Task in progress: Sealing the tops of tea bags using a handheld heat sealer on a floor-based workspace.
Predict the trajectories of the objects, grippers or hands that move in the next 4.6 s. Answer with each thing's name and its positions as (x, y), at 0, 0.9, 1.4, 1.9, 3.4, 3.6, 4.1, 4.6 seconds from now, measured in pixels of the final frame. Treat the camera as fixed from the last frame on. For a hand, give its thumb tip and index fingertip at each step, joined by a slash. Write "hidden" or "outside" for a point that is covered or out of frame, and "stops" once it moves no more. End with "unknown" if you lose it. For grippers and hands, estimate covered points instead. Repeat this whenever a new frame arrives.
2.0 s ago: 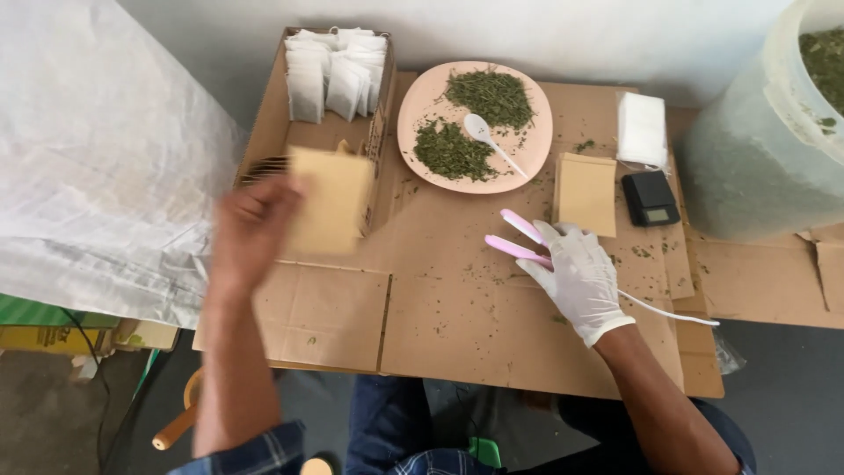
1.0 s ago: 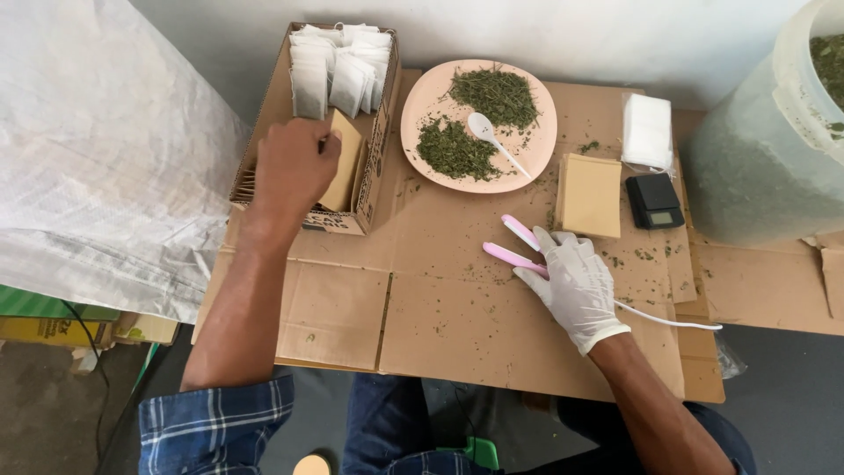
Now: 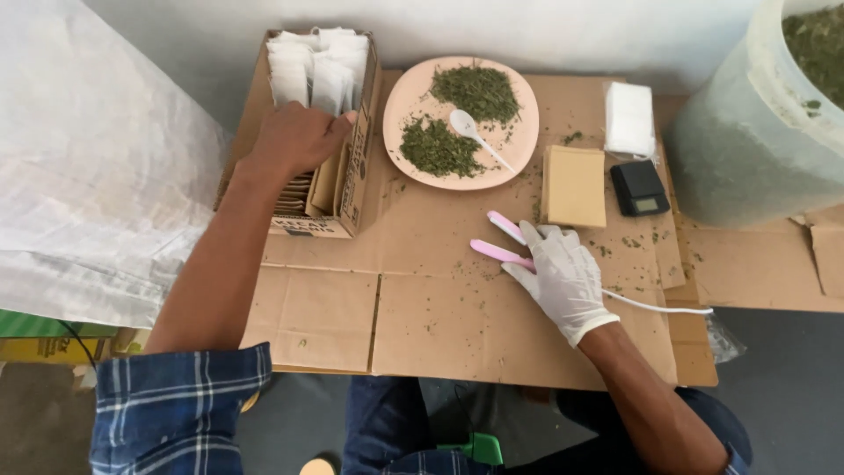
white filled tea bag: (290, 84) (290, 84) (290, 84) (290, 84) (290, 84) (285, 79) (279, 78) (322, 115)
left hand: (341, 113)/(324, 150) (311, 67)/(313, 60) (437, 261)/(424, 273) (421, 255)/(426, 260) (309, 110)/(284, 105) (292, 111)/(281, 111) (279, 95)/(268, 90) (337, 156)/(349, 142)
right hand: (509, 270)/(523, 223) (515, 267)/(528, 220) (609, 210)/(607, 184) (515, 248)/(513, 240) (429, 288)/(422, 279) (430, 289)/(423, 278) (430, 285)/(418, 275) (479, 218)/(477, 199)

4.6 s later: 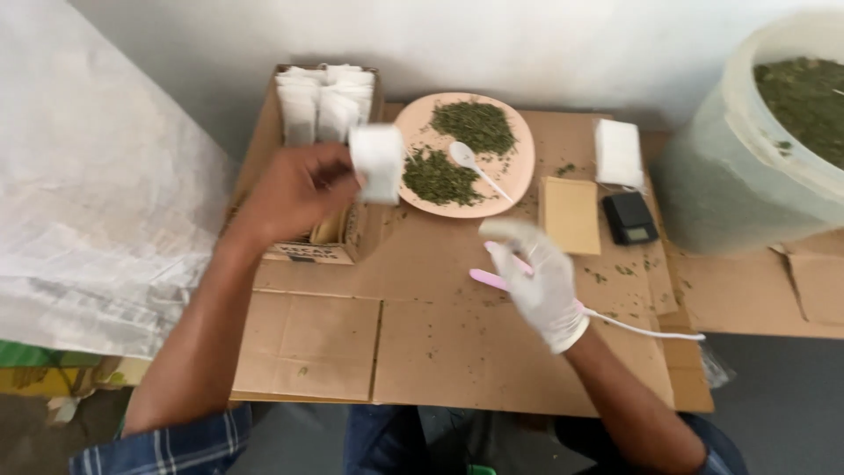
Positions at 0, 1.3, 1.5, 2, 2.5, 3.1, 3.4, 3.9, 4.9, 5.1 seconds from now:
pink handheld heat sealer: (504, 272) (504, 272) (504, 272) (504, 272) (504, 272) (524, 276) (545, 264) (519, 280) stops
white filled tea bag: (377, 164) (545, 277) (546, 268) (531, 271) (516, 253) (468, 251) (472, 262) (513, 284) (523, 286) (524, 284)
left hand: (351, 189)/(363, 176) (507, 278)/(468, 218) (470, 273)/(449, 257) (527, 317)/(519, 249) (503, 265)/(489, 209) (465, 264)/(462, 211) (467, 275)/(467, 222) (491, 294)/(502, 242) (494, 294)/(498, 236) (494, 294)/(497, 235)
right hand: (482, 250)/(481, 232) (539, 261)/(532, 255) (540, 256)/(541, 248) (537, 256)/(535, 248) (529, 256)/(533, 239) (524, 304)/(537, 265) (538, 284)/(550, 253) (522, 300)/(523, 265) stops

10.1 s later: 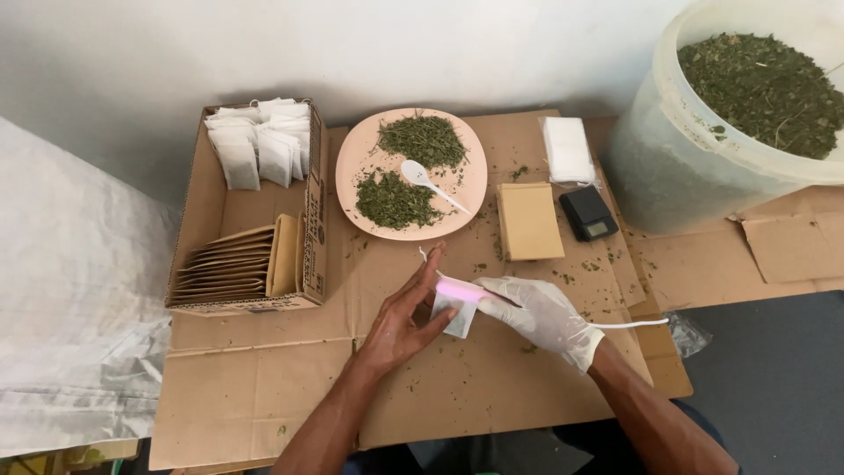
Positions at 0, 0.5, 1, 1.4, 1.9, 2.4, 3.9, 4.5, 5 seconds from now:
pink handheld heat sealer: (472, 292) (473, 290) (471, 287) (471, 286) (471, 285) (471, 284) (489, 275) (482, 291) (504, 300)
white filled tea bag: (454, 311) (454, 310) (453, 307) (453, 306) (453, 307) (452, 306) (418, 279) (405, 269) (403, 268)
left hand: (455, 313)/(438, 250) (455, 310)/(438, 249) (453, 306)/(435, 244) (451, 303)/(432, 242) (452, 304)/(431, 244) (451, 303)/(431, 243) (411, 281)/(382, 226) (400, 273)/(362, 222) (402, 270)/(359, 215)
right hand: (481, 303)/(477, 281) (480, 302)/(478, 280) (480, 305)/(478, 276) (479, 303)/(477, 274) (479, 302)/(476, 274) (480, 302)/(478, 274) (490, 299)/(496, 255) (478, 311)/(480, 265) (532, 254)/(530, 233)

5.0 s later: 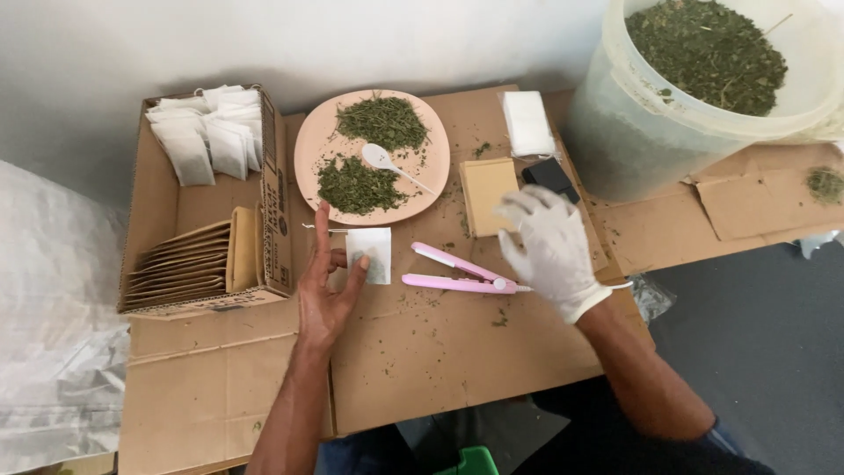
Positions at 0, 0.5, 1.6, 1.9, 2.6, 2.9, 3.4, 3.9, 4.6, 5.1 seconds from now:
white filled tea bag: (369, 255) (371, 256) (382, 258) (433, 278) (438, 279) (441, 281) (497, 222) (449, 258) (467, 281) (468, 288)
brown paper envelope: (491, 195) (491, 195) (472, 212) (410, 308) (425, 312) (421, 313) (402, 278) (426, 276) (442, 277) (444, 274)
left hand: (369, 257)/(319, 204) (368, 260)/(323, 207) (371, 260)/(325, 191) (427, 281)/(407, 199) (433, 282)/(418, 212) (437, 283)/(431, 220) (394, 265)/(340, 203) (414, 259)/(390, 199) (458, 294)/(463, 255) (455, 292)/(453, 257)
right hand: (498, 232)/(495, 212) (506, 239)/(505, 218) (500, 208)/(482, 205) (464, 263)/(449, 268) (451, 277)/(445, 264) (450, 273)/(446, 258) (496, 220)/(490, 199) (451, 281)/(447, 271) (452, 270)/(457, 268) (458, 265)/(465, 277)

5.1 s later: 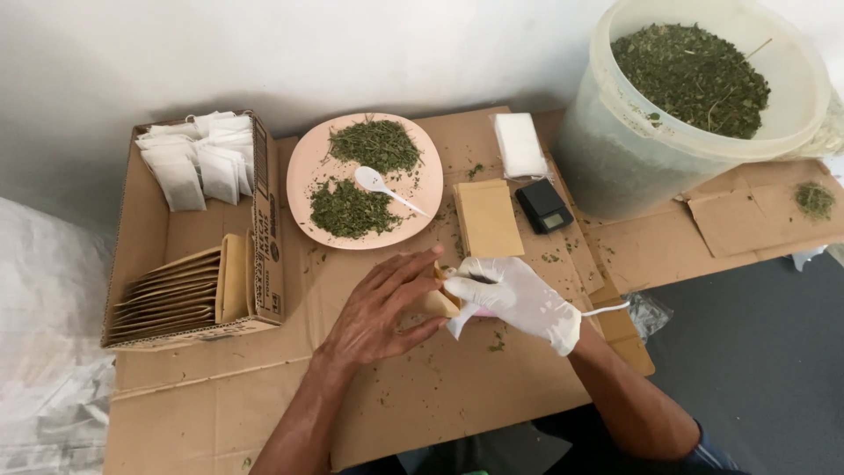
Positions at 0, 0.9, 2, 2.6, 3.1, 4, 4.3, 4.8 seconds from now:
white filled tea bag: (460, 311) (454, 341) hidden hidden hidden (456, 266) (455, 263) (436, 262)
brown paper envelope: (435, 297) (441, 312) (443, 323) (450, 313) (450, 315) (433, 294) (433, 292) (420, 284)
left hand: (447, 316)/(444, 281) (440, 344)/(455, 273) (455, 347)/(461, 285) (468, 333)/(457, 275) (470, 330)/(448, 287) (460, 318)/(418, 266) (462, 318)/(416, 263) (449, 307)/(401, 256)
right hand: (450, 289)/(457, 300) (456, 312)/(463, 304) (454, 326)/(448, 315) (459, 308)/(440, 282) (468, 312)/(438, 273) (457, 275)/(448, 253) (451, 271)/(446, 254) (437, 273)/(434, 260)

